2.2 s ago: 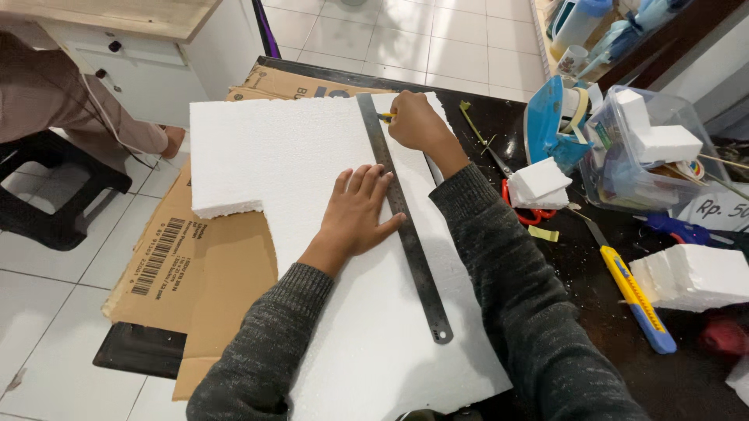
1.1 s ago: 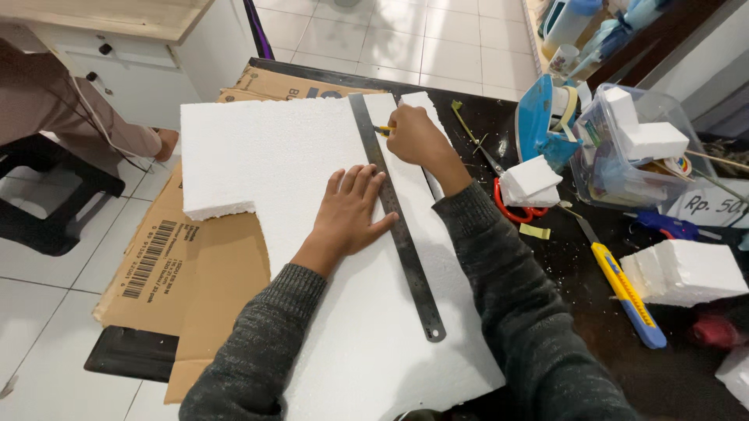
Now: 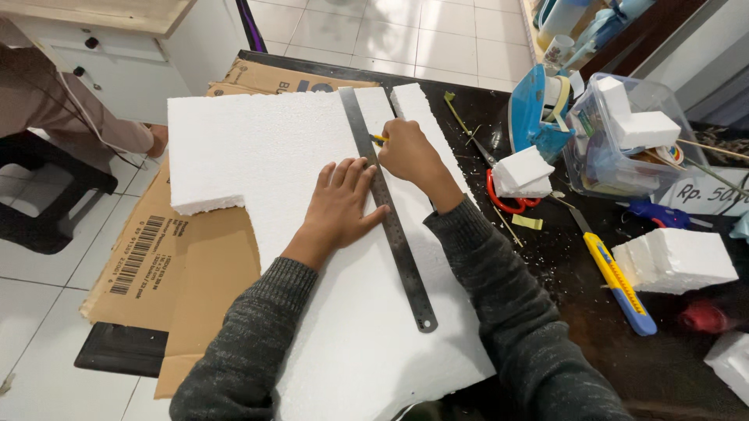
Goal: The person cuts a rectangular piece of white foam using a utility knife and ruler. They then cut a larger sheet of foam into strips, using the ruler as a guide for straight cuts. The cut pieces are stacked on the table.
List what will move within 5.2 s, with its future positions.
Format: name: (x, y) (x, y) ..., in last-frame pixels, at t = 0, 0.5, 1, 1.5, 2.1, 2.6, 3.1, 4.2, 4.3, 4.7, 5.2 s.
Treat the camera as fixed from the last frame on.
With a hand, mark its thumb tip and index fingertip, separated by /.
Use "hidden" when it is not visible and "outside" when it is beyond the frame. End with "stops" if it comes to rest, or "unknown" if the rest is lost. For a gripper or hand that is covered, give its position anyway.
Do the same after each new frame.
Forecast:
yellow utility knife: (379, 139) (385, 147) (385, 154) (389, 166) (394, 173) (393, 176) (394, 180) (404, 199) (400, 200) (403, 205) (412, 213)
right hand: (390, 144)/(386, 141) (398, 154)/(393, 147) (397, 158)/(392, 150) (403, 173)/(397, 167) (409, 179)/(402, 171) (405, 180)/(400, 174) (406, 181)/(401, 176) (419, 202)/(411, 200) (416, 203)/(410, 197) (418, 209)/(412, 204) (427, 216)/(419, 212)

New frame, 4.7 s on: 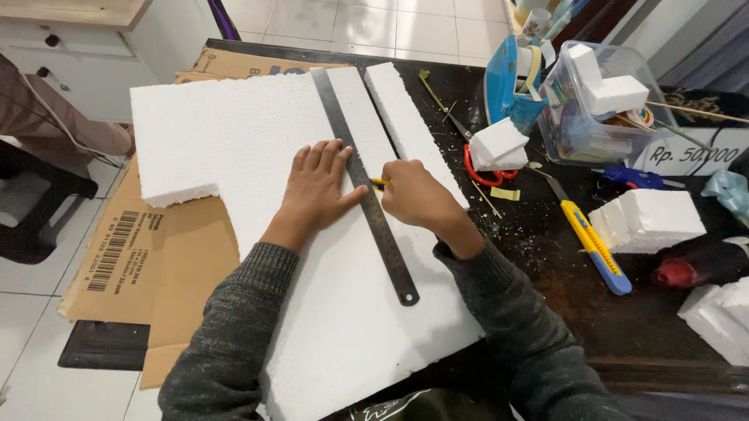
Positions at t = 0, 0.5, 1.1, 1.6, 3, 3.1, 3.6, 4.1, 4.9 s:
yellow utility knife: (380, 182) (388, 189) (393, 203) (395, 211) (405, 221) (408, 222) (412, 231) (417, 244) (425, 264)
left hand: (368, 186)/(350, 151) (369, 187)/(349, 150) (369, 185)/(349, 150) (369, 187)/(349, 151) (386, 213)/(357, 171) stops
right hand: (394, 185)/(390, 181) (403, 190)/(396, 188) (414, 207)/(406, 207) (411, 212)/(403, 208) (417, 224)/(408, 220) (423, 230)/(412, 223) (429, 234)/(417, 236) (441, 254)/(430, 256) (448, 274)/(436, 274)

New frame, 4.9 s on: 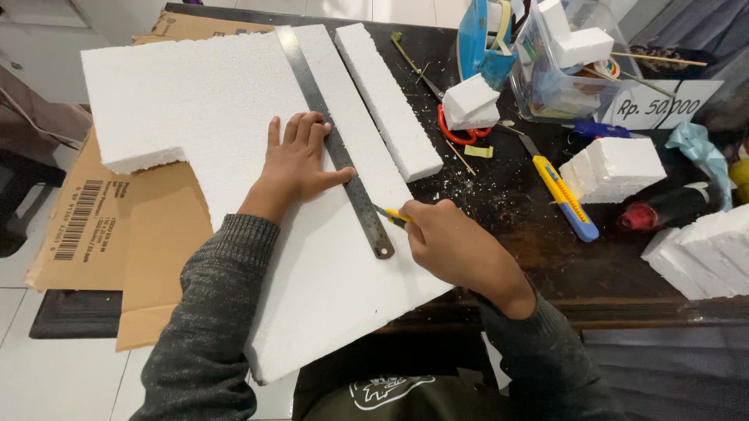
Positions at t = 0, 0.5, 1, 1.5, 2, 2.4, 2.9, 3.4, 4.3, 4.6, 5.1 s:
yellow utility knife: (398, 218) (395, 221) (403, 230) (412, 242) (413, 247) (417, 258) (416, 257) (416, 254) (414, 253) (409, 242) (411, 242)
steel ruler: (336, 145) (335, 145) (335, 145) (335, 144) (336, 145) (335, 144) (335, 148) (349, 173) (358, 196) (355, 188) (353, 185)
left hand: (359, 170)/(328, 130) (357, 171)/(328, 130) (357, 169)/(327, 128) (357, 169)/(327, 128) (357, 170)/(329, 129) (359, 169)/(326, 127) (360, 173)/(328, 131) (370, 202)/(341, 158) (380, 226)/(348, 179) (376, 213)/(344, 170) (378, 214)/(345, 170)
right hand: (420, 225)/(410, 228) (414, 229)/(405, 229) (424, 239)/(413, 242) (431, 254)/(423, 255) (432, 258)/(422, 259) (438, 272)/(432, 275) (435, 272)/(426, 273) (434, 267)/(429, 270) (435, 267)/(423, 265) (430, 249)/(420, 247) (428, 251)/(418, 249)

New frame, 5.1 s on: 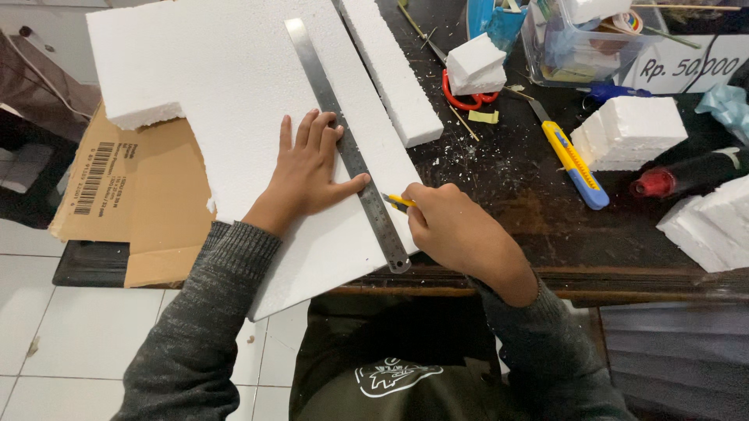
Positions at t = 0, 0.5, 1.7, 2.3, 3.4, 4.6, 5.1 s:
yellow utility knife: (401, 202) (401, 202) (403, 205) (393, 208) (413, 239) (419, 257) (426, 265)
left hand: (371, 176)/(340, 133) (378, 190)/(341, 132) stops
right hand: (417, 210)/(410, 210) (418, 209)/(409, 211) (410, 209)/(404, 204) (409, 213)/(404, 214) (432, 251)/(428, 250) (432, 273)/(440, 279) (439, 282)/(447, 288)

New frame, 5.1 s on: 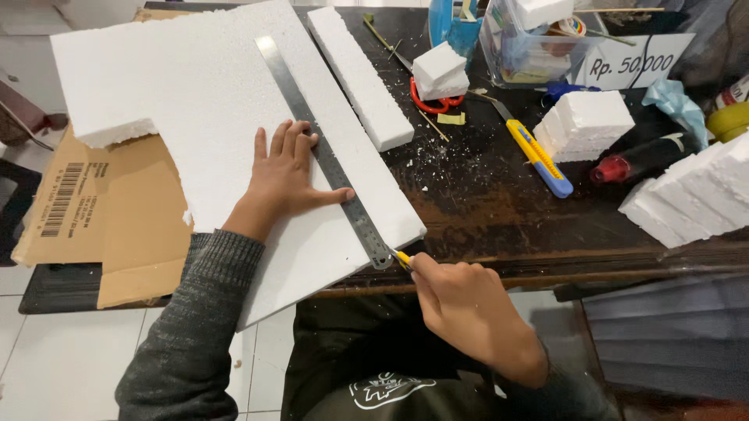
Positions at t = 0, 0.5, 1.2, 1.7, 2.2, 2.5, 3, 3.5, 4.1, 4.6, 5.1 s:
yellow utility knife: (404, 260) (407, 269) (414, 276) (497, 189) (414, 124) (421, 131) stops
steel ruler: (324, 154) (324, 154) (322, 152) (321, 154) (320, 157) (310, 158) (307, 153) (308, 155) (310, 157) (303, 152) (317, 178)
large white foam sheet: (246, 140) (246, 140) (246, 140) (246, 140) (246, 140) (238, 142) (233, 137) (234, 139) (236, 142) (235, 143) (246, 167)
left hand: (351, 197)/(312, 135) (353, 198)/(312, 135) (352, 196)/(310, 132) (350, 197)/(311, 134) (347, 182)/(310, 139) (330, 174)/(298, 142) (329, 166)/(292, 114) unknown
right hand: (419, 277)/(427, 283) (421, 286)/(427, 291) (430, 299)/(436, 298) (503, 202)/(497, 182) (411, 134)/(418, 129) (358, 145)/(373, 159) (342, 132)/(342, 156) (333, 159)/(342, 153) (337, 163)/(350, 152) (304, 76)/(315, 86) (262, 57)/(287, 73)

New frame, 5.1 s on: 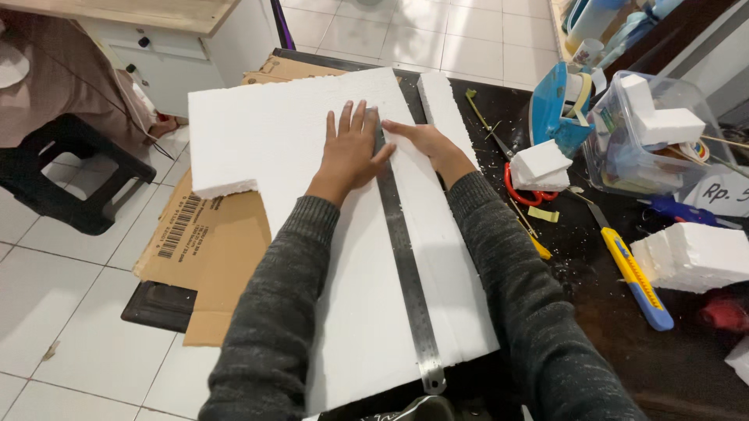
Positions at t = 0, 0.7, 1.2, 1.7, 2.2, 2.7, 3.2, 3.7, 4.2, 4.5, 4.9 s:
steel ruler: (399, 240) (397, 241) (397, 240) (387, 234) (391, 245) (388, 252) (344, 222) (357, 216) stops
large white foam sheet: (336, 216) (332, 218) (326, 217) (318, 216) (319, 220) (316, 241) (284, 185) (291, 180) stops
long white foam strip: hidden (432, 210) (427, 203) (474, 192) (475, 207) (475, 207) (475, 207) (476, 207) (559, 198) (498, 243) (491, 263)
left hand: (394, 146)/(374, 109) (380, 136)/(364, 112) (378, 136)/(363, 112) (373, 129)/(360, 109) (371, 142)/(357, 114) (325, 249)/(271, 220) (274, 187)/(233, 142) (398, 198)/(373, 160) (453, 302)/(444, 252) (428, 296)/(397, 252) (391, 263)/(363, 223)
right hand: (379, 125)/(392, 137) (381, 130)/(397, 143) (378, 120)/(392, 139) (446, 103)/(464, 108) (435, 144)/(439, 139) (378, 221)/(399, 194) (337, 201)/(360, 167) (441, 227)/(483, 177) (593, 271)/(621, 206) (557, 313)/(564, 256) (554, 327)/(557, 272)

